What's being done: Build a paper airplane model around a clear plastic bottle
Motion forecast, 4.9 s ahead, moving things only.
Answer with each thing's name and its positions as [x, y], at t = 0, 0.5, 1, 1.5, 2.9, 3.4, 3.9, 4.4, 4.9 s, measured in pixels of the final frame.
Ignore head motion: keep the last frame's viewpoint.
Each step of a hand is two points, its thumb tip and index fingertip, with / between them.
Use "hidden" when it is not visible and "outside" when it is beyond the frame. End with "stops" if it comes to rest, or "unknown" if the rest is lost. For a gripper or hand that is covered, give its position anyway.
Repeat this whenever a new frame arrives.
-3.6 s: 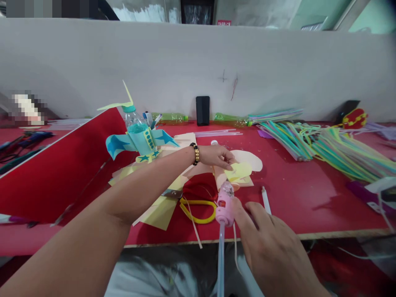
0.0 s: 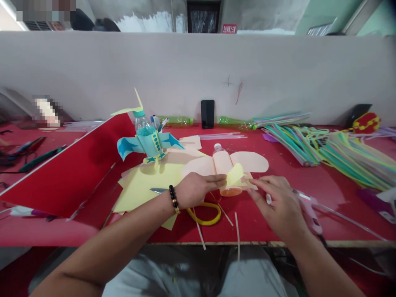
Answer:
bottle airplane with peach paper wings: [225, 167] [222, 167] [224, 167] [230, 168] [238, 172] [239, 173] [243, 175] stops
left hand: [202, 192]/[225, 186] [210, 183]/[217, 182] [210, 184]/[212, 183] [211, 186]/[213, 185] [230, 198]/[226, 196] [228, 193]/[225, 193] [235, 200]/[220, 200] [193, 185]/[180, 168] [199, 194]/[192, 200]
right hand: [252, 190]/[250, 182] [235, 148]/[235, 150] [211, 151]/[218, 151] [226, 139]/[229, 140] [239, 144]/[245, 135] [241, 146]/[244, 137] [240, 151]/[248, 136] [249, 154]/[252, 132] [245, 155]/[243, 145]

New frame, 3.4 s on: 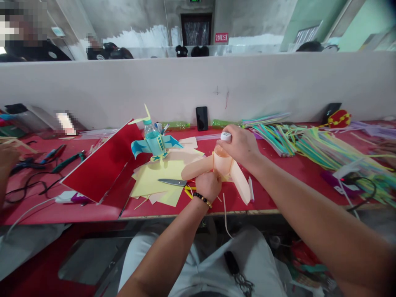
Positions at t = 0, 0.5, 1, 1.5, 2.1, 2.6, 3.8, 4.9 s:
left hand: [217, 177]/[216, 178] [220, 180]/[211, 182] [190, 171]/[180, 160] [194, 177]/[190, 182] [197, 166]/[193, 153] [202, 157]/[207, 156] [212, 158]/[212, 157] [213, 158]/[212, 157]
right hand: [221, 140]/[223, 134] [220, 144]/[225, 133] [226, 146]/[229, 130] [223, 146]/[222, 140] [231, 167]/[228, 142] [242, 160]/[228, 141] [234, 161]/[225, 140] [232, 161]/[226, 142]

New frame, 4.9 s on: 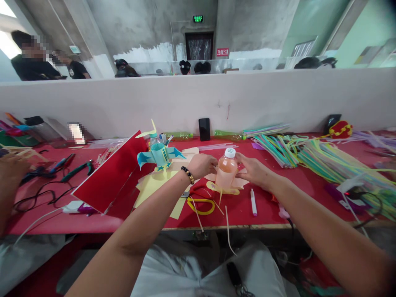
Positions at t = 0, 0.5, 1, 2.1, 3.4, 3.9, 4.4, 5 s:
white marker with purple cap: [253, 202] [253, 202] [253, 202] hidden [216, 253] [211, 257] [201, 248] [201, 249]
left hand: [215, 171]/[215, 170] [214, 171]/[216, 169] [215, 173]/[213, 163] [217, 249]/[214, 236] [199, 220]/[201, 212] [199, 225]/[204, 220] [190, 218]/[196, 210] [195, 225]/[199, 229]
right hand: [234, 174]/[228, 155] [234, 174]/[228, 154] [245, 179]/[238, 153] [257, 211]/[258, 210] [228, 278]/[230, 285] [220, 274]/[221, 285] [212, 259]/[210, 268] [210, 251]/[204, 265]

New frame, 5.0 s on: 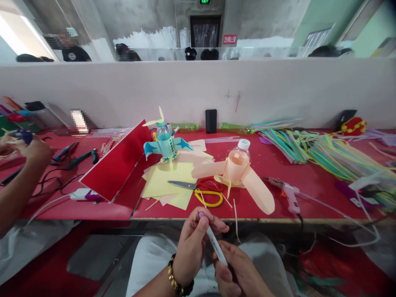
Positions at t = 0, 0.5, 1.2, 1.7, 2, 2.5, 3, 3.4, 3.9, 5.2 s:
bottle airplane with peach paper wings: [237, 164] [237, 164] [237, 164] [237, 164] [235, 164] [239, 160] [235, 147] stops
white marker with purple cap: [213, 240] [212, 235] [173, 168] [169, 173] [167, 176] [165, 176] [166, 175] [167, 174] [165, 174] hidden
left hand: [207, 216]/[211, 221] [206, 214]/[210, 222] [174, 173]/[174, 173] [165, 179]/[166, 175] [163, 182]/[165, 176] [164, 182]/[165, 176] [163, 181]/[165, 176] [164, 181]/[165, 175] [165, 180]/[164, 175] [149, 187]/[145, 186]
right hand: [222, 241]/[216, 255] [222, 243]/[216, 254] [226, 246]/[220, 246] [249, 161]/[253, 139] [234, 152]/[239, 139] [242, 139]/[239, 132] [235, 127]/[233, 121] [229, 128]/[226, 121] [227, 128]/[226, 121] [218, 194]/[213, 190]

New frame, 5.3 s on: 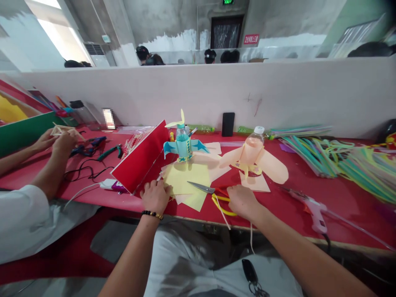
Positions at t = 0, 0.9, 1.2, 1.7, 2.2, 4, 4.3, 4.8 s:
scissors with red and yellow handles: [214, 192] [246, 198] [227, 192] stops
blue bottle airplane with yellow propeller: [183, 145] [183, 145] [184, 146] [180, 144] [194, 170] [199, 151] stops
left hand: [169, 186]/[164, 183] [175, 172]/[169, 164] [186, 135]/[174, 131] [193, 137]/[190, 133] [209, 174]/[208, 163] [202, 138]/[201, 135] [204, 137]/[202, 133] [202, 137]/[199, 131]
right hand: [234, 200]/[231, 197] [259, 215]/[251, 200] [260, 214]/[251, 201] [250, 203]/[249, 193] [217, 172]/[216, 173] [244, 198]/[243, 194] [243, 197]/[242, 193] [228, 198]/[225, 193]

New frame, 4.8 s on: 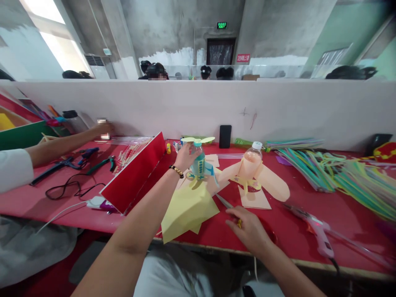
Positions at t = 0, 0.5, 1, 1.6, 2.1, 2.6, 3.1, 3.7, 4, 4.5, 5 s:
yellow paper sheet: [187, 209] [187, 209] [188, 214] [202, 222] [202, 213] [201, 213] [201, 211] [200, 210] [200, 211] [200, 212] [200, 224]
left hand: [200, 152]/[197, 144] [169, 230]/[170, 218] [172, 243]/[177, 241] [179, 243]/[190, 238] [184, 231]/[184, 231] [181, 230]/[183, 219] [197, 247]/[206, 232] [201, 252]/[208, 234] [199, 252]/[206, 234] [187, 252]/[194, 235] [181, 257]/[177, 262]
right hand: [229, 219]/[226, 212] [215, 223]/[210, 212] [212, 242]/[207, 225] [225, 248]/[217, 243] [220, 235]/[221, 238] [220, 228]/[221, 232] [220, 226]/[217, 223] [212, 249]/[204, 231] [207, 259]/[203, 235] [214, 257]/[212, 234] [226, 251]/[218, 243]

